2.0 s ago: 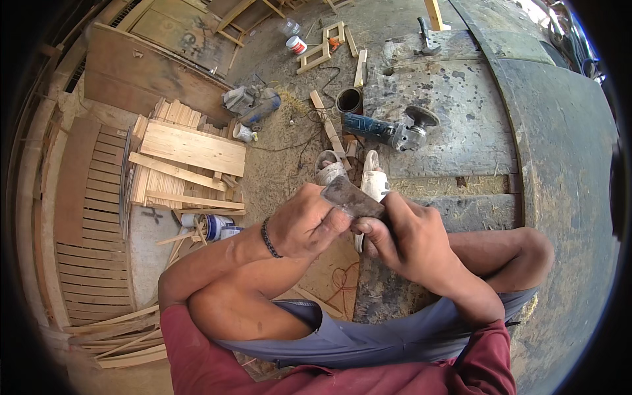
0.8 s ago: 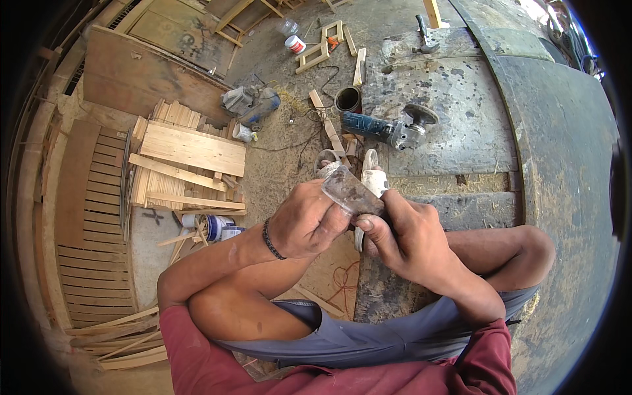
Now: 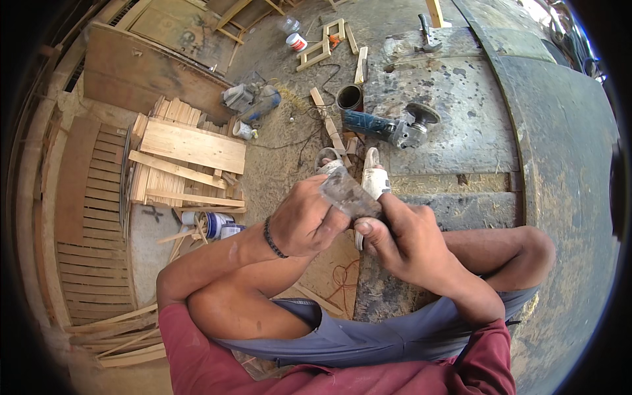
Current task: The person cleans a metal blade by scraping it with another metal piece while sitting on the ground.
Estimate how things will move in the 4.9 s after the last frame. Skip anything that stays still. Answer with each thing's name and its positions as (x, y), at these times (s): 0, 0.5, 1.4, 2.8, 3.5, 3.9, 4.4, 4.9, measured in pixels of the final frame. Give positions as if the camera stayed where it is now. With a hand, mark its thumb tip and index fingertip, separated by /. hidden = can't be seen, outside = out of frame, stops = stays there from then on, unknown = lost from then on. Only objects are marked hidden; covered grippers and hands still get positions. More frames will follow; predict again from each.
wide metal chisel with wooden handle: (360, 201) (366, 215) (344, 228) (345, 227) (368, 207) (349, 223) (348, 225) (354, 217)
left hand: (350, 209)/(359, 202) (350, 205)/(347, 222) (340, 207)/(341, 208) (343, 207)/(347, 207) (347, 212)/(347, 209) (349, 210)/(344, 210) stops
right hand: (359, 224)/(373, 206) (374, 228)/(373, 199) (377, 237)/(363, 205) (377, 237)/(364, 207) (390, 223)/(384, 190) (380, 236)/(369, 206) stops

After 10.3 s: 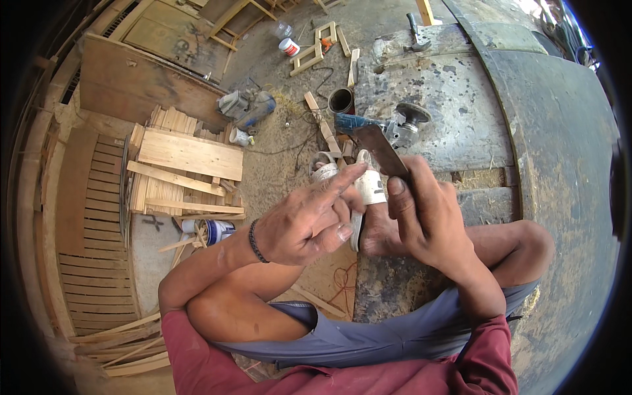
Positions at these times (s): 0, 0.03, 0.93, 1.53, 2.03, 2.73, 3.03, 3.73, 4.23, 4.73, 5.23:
wide metal chisel with wooden handle: (387, 158) (385, 158) (366, 180) (362, 193) (363, 185) (365, 187) (358, 199) (361, 189) (361, 189) (397, 149) (367, 185)
left hand: (344, 226)/(359, 158) (343, 230)/(357, 157) (331, 262)/(358, 168) (338, 266)/(354, 158) (334, 267)/(355, 158) (328, 269)/(359, 166) (336, 267)/(372, 242) (337, 266)/(374, 187) (340, 259)/(371, 172) (345, 271)/(376, 180) (341, 264)/(366, 166)
right hand: (390, 185)/(389, 169) (388, 186)/(387, 172) (366, 206)/(370, 200) (360, 216)/(370, 177) (364, 207)/(377, 168) (366, 206)/(381, 179) (359, 214)/(378, 196) (362, 206)/(381, 193) (363, 202)/(383, 189) (400, 168)/(406, 165) (367, 196)/(382, 152)

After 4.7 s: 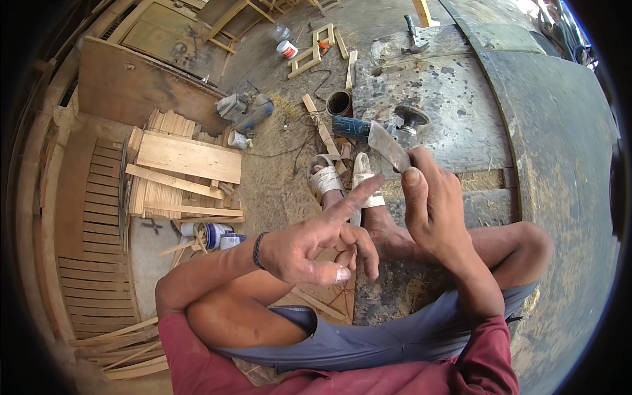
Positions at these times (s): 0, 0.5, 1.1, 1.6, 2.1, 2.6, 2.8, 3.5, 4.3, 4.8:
wide metal chisel with wooden handle: (395, 153) (365, 189) (364, 213) (361, 209) (360, 217) (356, 206) (364, 201) (358, 223) (400, 155) (374, 177)
left hand: (344, 276)/(374, 184) (340, 269)/(364, 171) (333, 277)/(368, 242) (337, 275)/(370, 256) (337, 279)/(371, 253) (338, 280)/(373, 255) (339, 273)/(383, 224) (345, 267)/(348, 261) (297, 181)/(364, 170) (271, 147)/(347, 147)
right hand: (398, 172)/(404, 169) (366, 201)/(380, 157) (355, 234)/(370, 155) (353, 228)/(357, 164) (355, 236)/(356, 164) (360, 226)/(356, 170) (365, 214)/(362, 159) (351, 246)/(361, 161) (404, 170)/(400, 140) (375, 193)/(383, 144)

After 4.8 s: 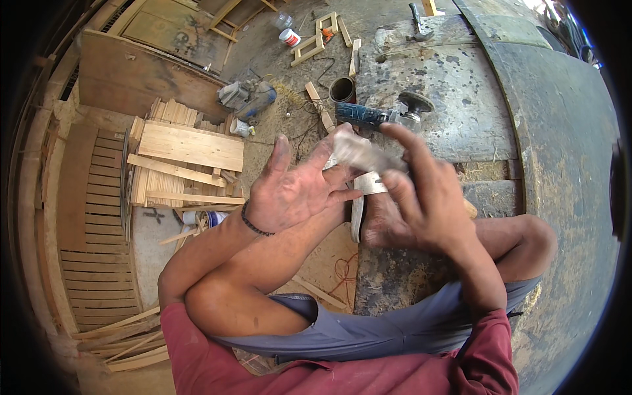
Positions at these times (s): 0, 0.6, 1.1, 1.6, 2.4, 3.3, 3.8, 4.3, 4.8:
wide metal chisel with wooden handle: (379, 161) (351, 201) (357, 190) (383, 140) (364, 179) (370, 170) (375, 168) (369, 173) (367, 169)
right hand: (380, 178)/(389, 127) (343, 219)/(357, 151) (351, 204)/(367, 138) (391, 148)/(381, 135) (356, 194)/(370, 136) (360, 184)/(379, 129) (366, 183)/(384, 127) (359, 188)/(373, 137) (359, 186)/(369, 141)

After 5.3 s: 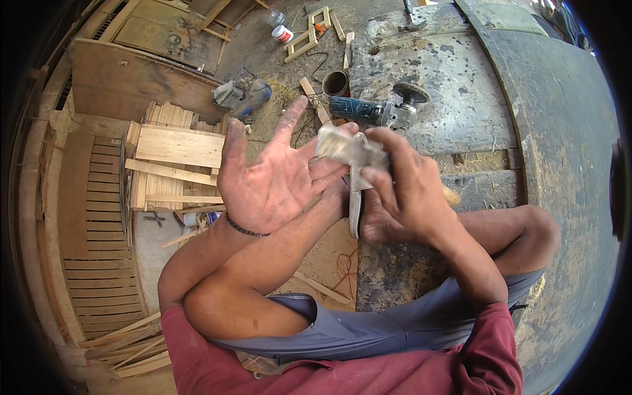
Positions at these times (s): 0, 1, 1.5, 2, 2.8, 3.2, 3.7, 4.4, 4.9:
wide metal chisel with wooden handle: (365, 154) (373, 145) (371, 146) (367, 149) (368, 146) (371, 145) (364, 150) (359, 166) (362, 159)
right hand: (365, 167)/(376, 127) (385, 142)/(377, 165) (382, 144)/(378, 168) (374, 151)/(374, 173) (376, 153)/(378, 169) (378, 153)/(382, 167) (369, 163)/(368, 169) (354, 185)/(370, 133) (355, 182)/(366, 135)

